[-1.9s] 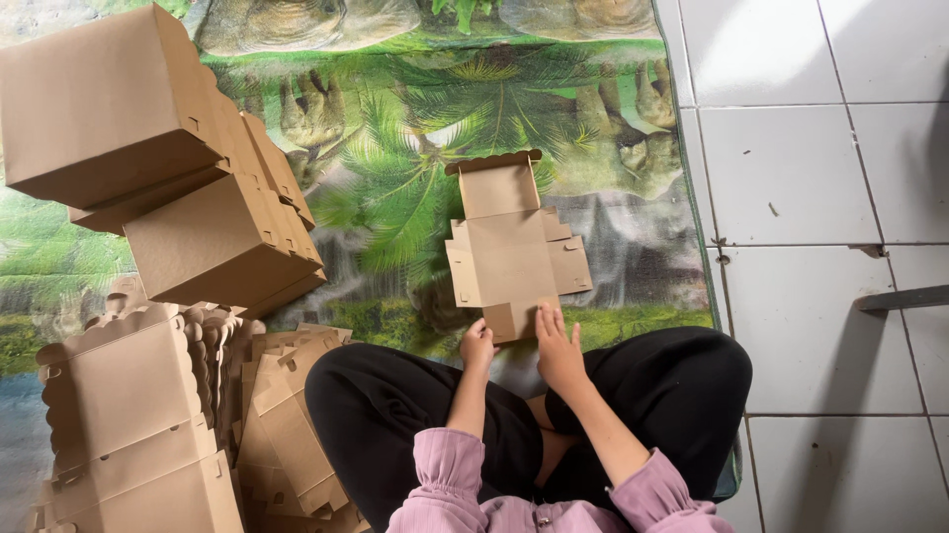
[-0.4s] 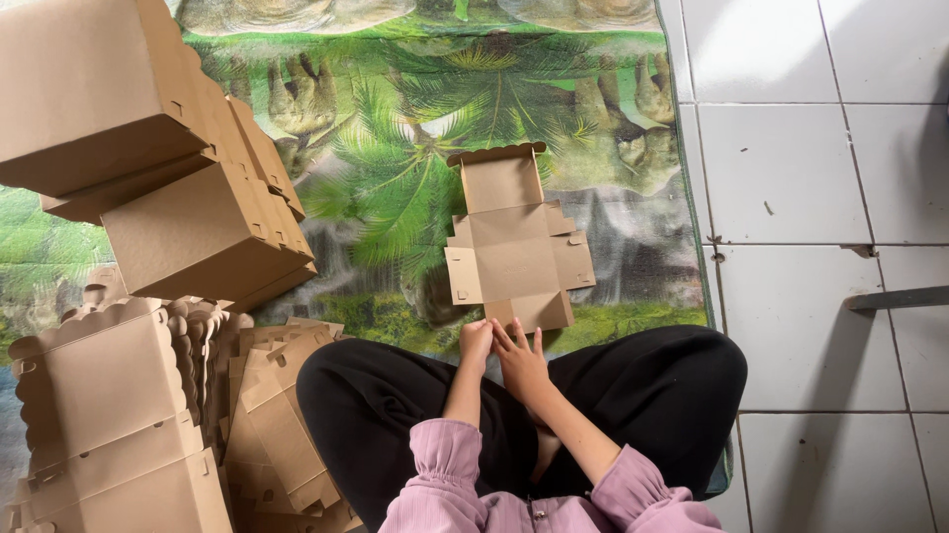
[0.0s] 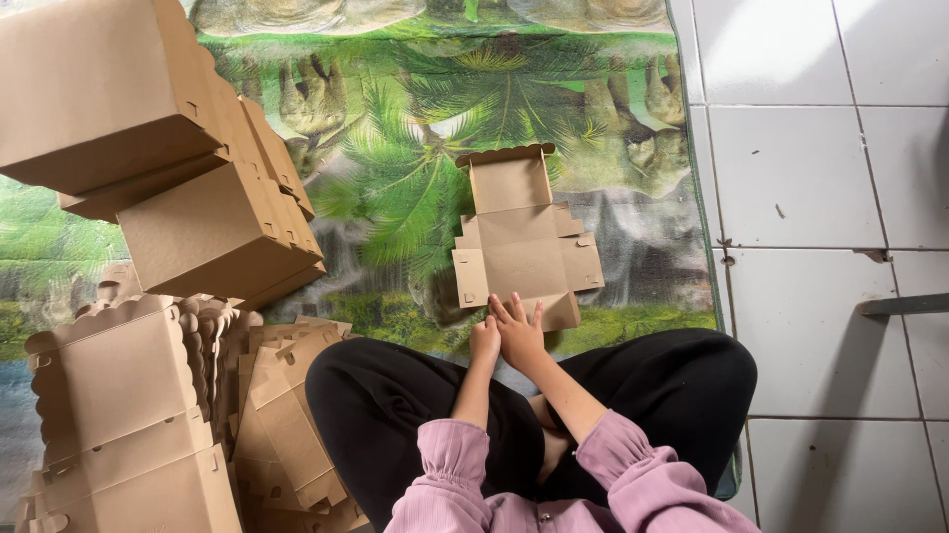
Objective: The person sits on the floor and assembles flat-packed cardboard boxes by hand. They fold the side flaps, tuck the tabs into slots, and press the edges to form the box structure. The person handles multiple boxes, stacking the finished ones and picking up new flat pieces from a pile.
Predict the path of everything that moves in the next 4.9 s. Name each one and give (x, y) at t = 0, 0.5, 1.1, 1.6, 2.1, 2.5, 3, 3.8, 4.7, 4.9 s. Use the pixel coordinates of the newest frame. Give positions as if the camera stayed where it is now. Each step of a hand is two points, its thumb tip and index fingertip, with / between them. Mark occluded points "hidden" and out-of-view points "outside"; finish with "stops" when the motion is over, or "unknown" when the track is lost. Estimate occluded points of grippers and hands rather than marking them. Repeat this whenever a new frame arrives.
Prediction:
brown cardboard box blank with scalloped lid: (522, 243) (519, 248) (520, 244) (506, 250) (508, 250) (511, 262) stops
left hand: (492, 315)/(498, 324) (496, 320)/(502, 323) (493, 315)/(498, 319) (478, 334)/(457, 311) (496, 348)/(480, 310) (500, 367)/(489, 326) (516, 371)/(532, 324) stops
right hand: (515, 359)/(493, 323) (516, 364)/(496, 327) (511, 345)/(487, 309) (605, 306)/(601, 285) (581, 307)/(595, 292) (570, 323)/(550, 290) (552, 341)/(537, 296) (545, 342)/(540, 302) (540, 322)/(542, 276) (543, 335)/(537, 302)

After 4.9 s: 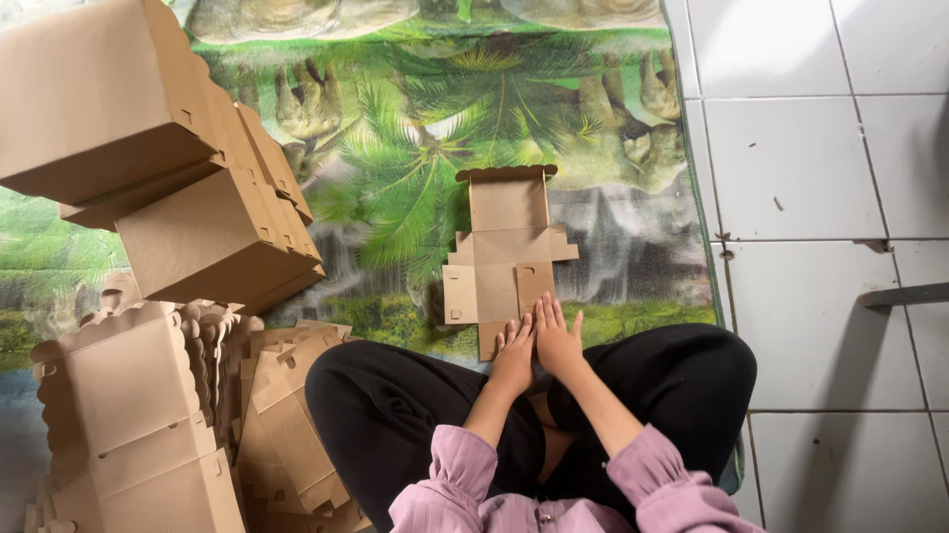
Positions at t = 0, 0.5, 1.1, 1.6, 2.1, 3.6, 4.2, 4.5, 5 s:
left hand: (521, 369)/(538, 325) (472, 330)/(484, 316) (506, 350)/(508, 318) (519, 355)/(511, 322) (514, 374)/(507, 349) (517, 386)/(507, 354) (515, 385)/(506, 354) (519, 385)/(511, 357) (508, 373)/(504, 348)
right hand: (544, 335)/(538, 302) (549, 362)/(541, 318) (554, 359)/(553, 313) (523, 328)/(498, 297) (513, 320)/(488, 282) (508, 355)/(487, 315) (496, 319)/(478, 278) (499, 333)/(484, 291) (565, 307)/(536, 305)

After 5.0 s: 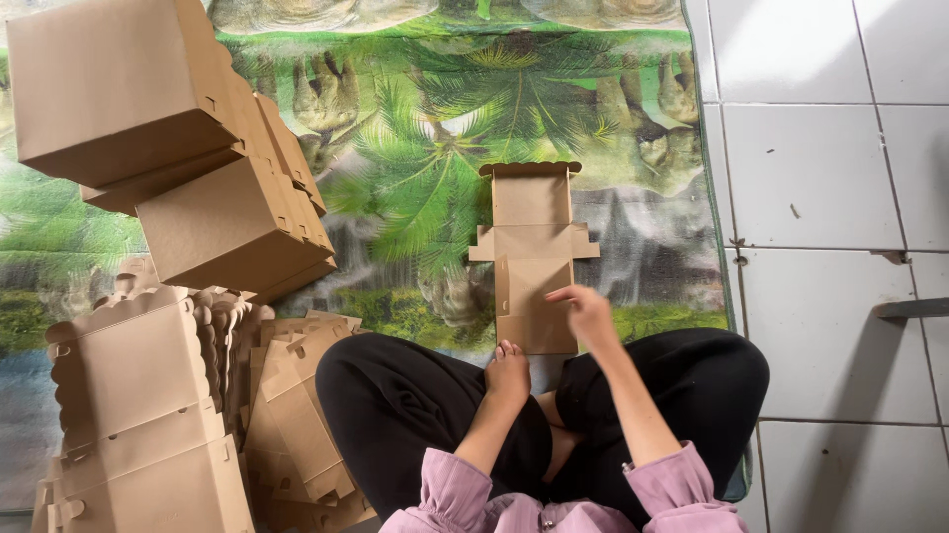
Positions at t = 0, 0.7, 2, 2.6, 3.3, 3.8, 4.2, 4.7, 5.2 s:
left hand: (517, 369)/(512, 344) (520, 342)/(517, 320) (558, 344)/(529, 305) (558, 344)/(527, 303) (559, 344)/(530, 304) (546, 347)/(530, 321) (555, 344)/(528, 311) stops
right hand: (577, 306)/(548, 303) (591, 279)/(609, 251) (570, 266)/(560, 224) (570, 283)/(559, 246) (554, 246)/(538, 209) (502, 283)/(478, 250) (514, 277)/(495, 241) stops

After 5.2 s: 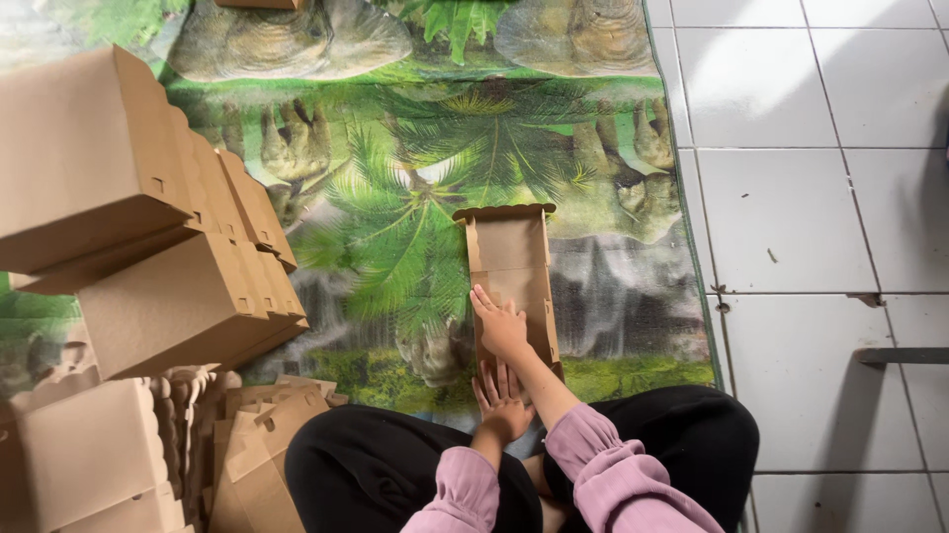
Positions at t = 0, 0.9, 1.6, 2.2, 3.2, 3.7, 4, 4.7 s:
brown cardboard box blank with scalloped lid: (512, 301) (509, 302) (508, 301) (516, 299) (525, 319) (519, 314) (517, 312) (530, 310)
left hand: (540, 400)/(507, 364) (533, 404)/(517, 368) (536, 404)/(510, 369) (513, 395)/(519, 355) (518, 375)/(495, 366) (480, 377)/(474, 370) (482, 367)/(470, 368) (514, 382)/(510, 383)
right hand: (496, 327)/(473, 291) (489, 344)/(476, 307) (491, 327)/(472, 294) (526, 376)/(501, 337) (525, 448)/(515, 404) (501, 430)/(499, 409) (499, 423)/(509, 405) (518, 391)/(523, 398)

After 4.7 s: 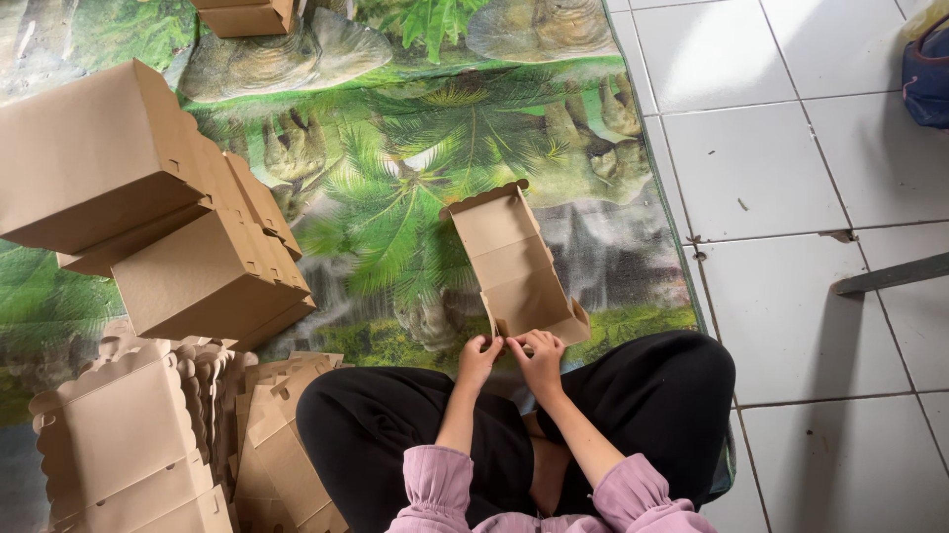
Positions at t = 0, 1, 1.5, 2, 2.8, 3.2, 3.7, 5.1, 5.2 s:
brown cardboard box blank with scalloped lid: (513, 268) (514, 268) (520, 264) (520, 263) (518, 266) (517, 265) (519, 266) (531, 280) (531, 279)
left hand: (506, 338)/(503, 341) (501, 338)/(498, 340) (505, 335)/(503, 337) (502, 338)/(499, 336) (509, 339)/(505, 340) (497, 335)/(499, 341) (503, 336)/(502, 337) (523, 358)/(520, 354) (524, 356)/(519, 354)
right hand: (507, 339)/(512, 345) (509, 345)/(503, 339) (512, 341)/(504, 334) (510, 343)/(502, 335) (507, 342)/(506, 339) (509, 339)/(508, 337) (508, 338)/(507, 335) (528, 354)/(519, 345) (529, 353)/(519, 345)

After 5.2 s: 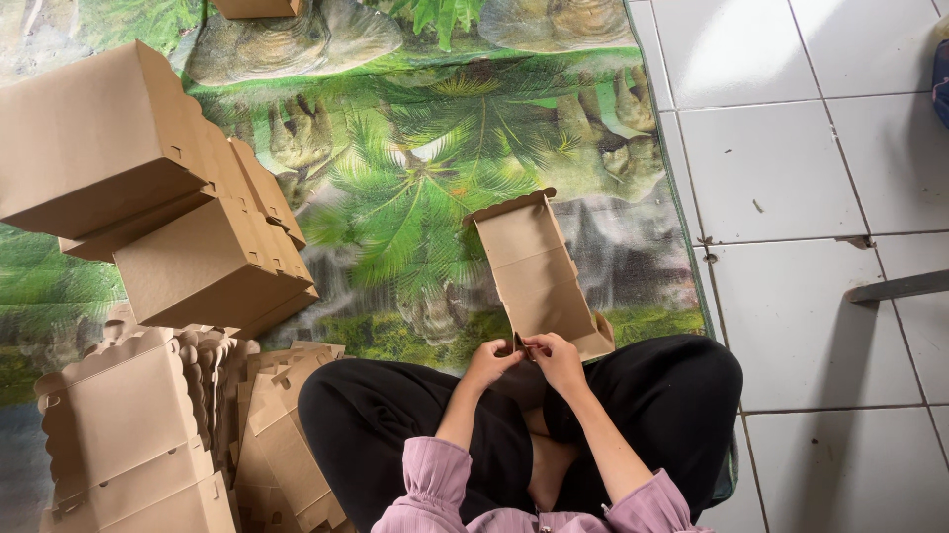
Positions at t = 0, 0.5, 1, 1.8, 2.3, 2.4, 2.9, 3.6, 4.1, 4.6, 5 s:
brown cardboard box blank with scalloped lid: (537, 277) (539, 278) (536, 276) (521, 272) (520, 272) (517, 274) (502, 282) (506, 284) (510, 275) stops
left hand: (528, 354)/(523, 352) (526, 348)/(520, 348) (516, 336)/(515, 339) (477, 325)/(476, 321) (477, 325)/(480, 315) (499, 337)/(503, 328) (516, 359)/(512, 346) (542, 364)/(520, 360) (530, 364)/(523, 365) (531, 359)/(526, 360) (526, 347)/(520, 354)
right hand: (532, 351)/(523, 343) (533, 347)/(525, 338) (525, 340)/(527, 341) (506, 350)/(499, 331) (561, 310)/(571, 311) (551, 314)/(562, 316) (525, 331)/(533, 342) (537, 333)/(535, 351) (554, 325)/(546, 331) (567, 318)/(561, 320) (571, 316)/(563, 318)

